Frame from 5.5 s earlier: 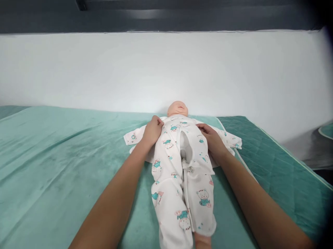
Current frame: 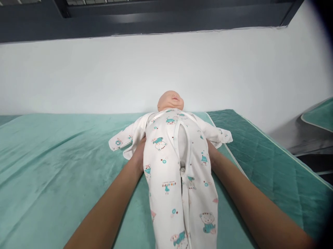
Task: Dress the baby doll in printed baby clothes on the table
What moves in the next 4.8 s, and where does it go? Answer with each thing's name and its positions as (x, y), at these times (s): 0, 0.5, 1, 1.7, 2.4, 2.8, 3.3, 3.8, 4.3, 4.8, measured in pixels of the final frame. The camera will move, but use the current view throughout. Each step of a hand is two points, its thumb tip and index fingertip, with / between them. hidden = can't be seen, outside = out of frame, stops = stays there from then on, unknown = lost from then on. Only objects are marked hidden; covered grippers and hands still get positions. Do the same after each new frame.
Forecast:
baby doll: hidden hidden (175, 137) (173, 142) (170, 142) stops
white printed baby pants: hidden hidden (179, 166) (176, 161) (172, 183) (173, 181) (173, 179) (172, 169) stops
white printed baby shirt: hidden hidden (172, 121) (171, 133) (171, 133) (171, 133) (171, 133) (171, 133) (171, 128) (173, 129)

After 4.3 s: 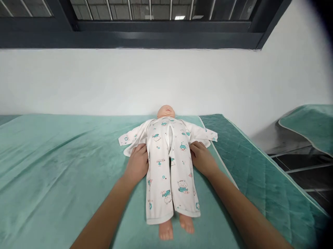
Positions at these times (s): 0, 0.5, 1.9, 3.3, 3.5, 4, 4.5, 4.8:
white printed baby shirt: (168, 131) (170, 131) (168, 136) (164, 136) (165, 130) (166, 138) (167, 137) (166, 140)
left hand: (149, 157)/(154, 157) (157, 162)/(163, 153) (135, 150)/(131, 147) (133, 137)/(130, 142) (165, 141)/(161, 144) (156, 119)/(154, 121) (162, 117)/(164, 117) (165, 118)/(167, 120)
right hand: (191, 151)/(187, 152) (186, 157)/(182, 157) (204, 145)/(209, 147) (173, 126)/(172, 122) (173, 125)/(171, 121) (171, 126)/(169, 120) (170, 125)/(169, 120) (170, 127)/(170, 122)

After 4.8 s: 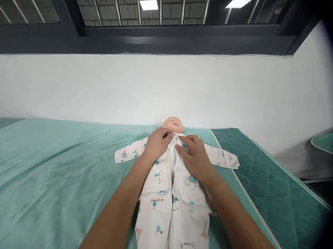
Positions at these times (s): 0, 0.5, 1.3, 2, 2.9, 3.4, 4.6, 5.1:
left hand: (173, 133)/(175, 135) (170, 133)/(172, 134) (172, 133)/(173, 132) (174, 136)/(172, 130) (173, 136)/(171, 131) (167, 136)/(176, 132) (166, 139)/(171, 137) (172, 147)/(171, 148)
right hand: (179, 146)/(179, 139) (177, 136)/(180, 141) (177, 131)/(174, 133) (172, 138)/(173, 134) (175, 135)/(175, 131) (181, 132)/(180, 131) (185, 148)/(180, 144) (177, 158)/(183, 154)

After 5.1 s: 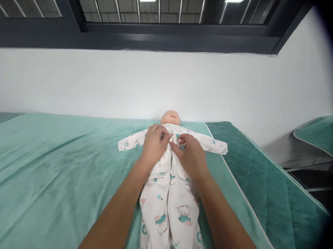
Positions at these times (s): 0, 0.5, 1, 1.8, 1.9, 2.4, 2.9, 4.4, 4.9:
left hand: (169, 134)/(168, 136) (175, 134)/(174, 137) (174, 137)/(173, 135) (174, 138)/(174, 133) (173, 138)/(174, 135) (169, 139)/(175, 138) (171, 139)/(173, 136) (171, 139)/(170, 139) (171, 155)/(171, 158)
right hand: (173, 144)/(178, 141) (182, 138)/(178, 138) (179, 139)/(174, 137) (174, 145)/(174, 136) (173, 145)/(174, 136) (177, 143)/(176, 139) (176, 144)/(176, 139) (181, 143)/(175, 138) (176, 160)/(181, 162)

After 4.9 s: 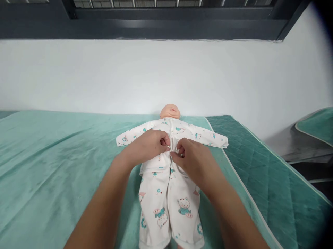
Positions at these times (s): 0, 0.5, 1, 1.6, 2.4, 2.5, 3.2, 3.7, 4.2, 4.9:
left hand: (169, 148)/(169, 151) (175, 143)/(174, 147) (170, 146)/(169, 142) (171, 145)/(168, 139) (169, 147)/(169, 140) (168, 148)/(169, 139) (172, 143)/(166, 151) (170, 128)/(173, 120) (168, 127)/(172, 120) (170, 127)/(170, 118)
right hand: (174, 154)/(180, 155) (182, 142)/(180, 144) (174, 145)/(173, 144) (171, 149)/(170, 146) (169, 148)/(168, 145) (170, 147)/(168, 145) (183, 136)/(181, 136) (177, 138)/(178, 126) (171, 140)/(172, 127) (172, 140)/(172, 127)

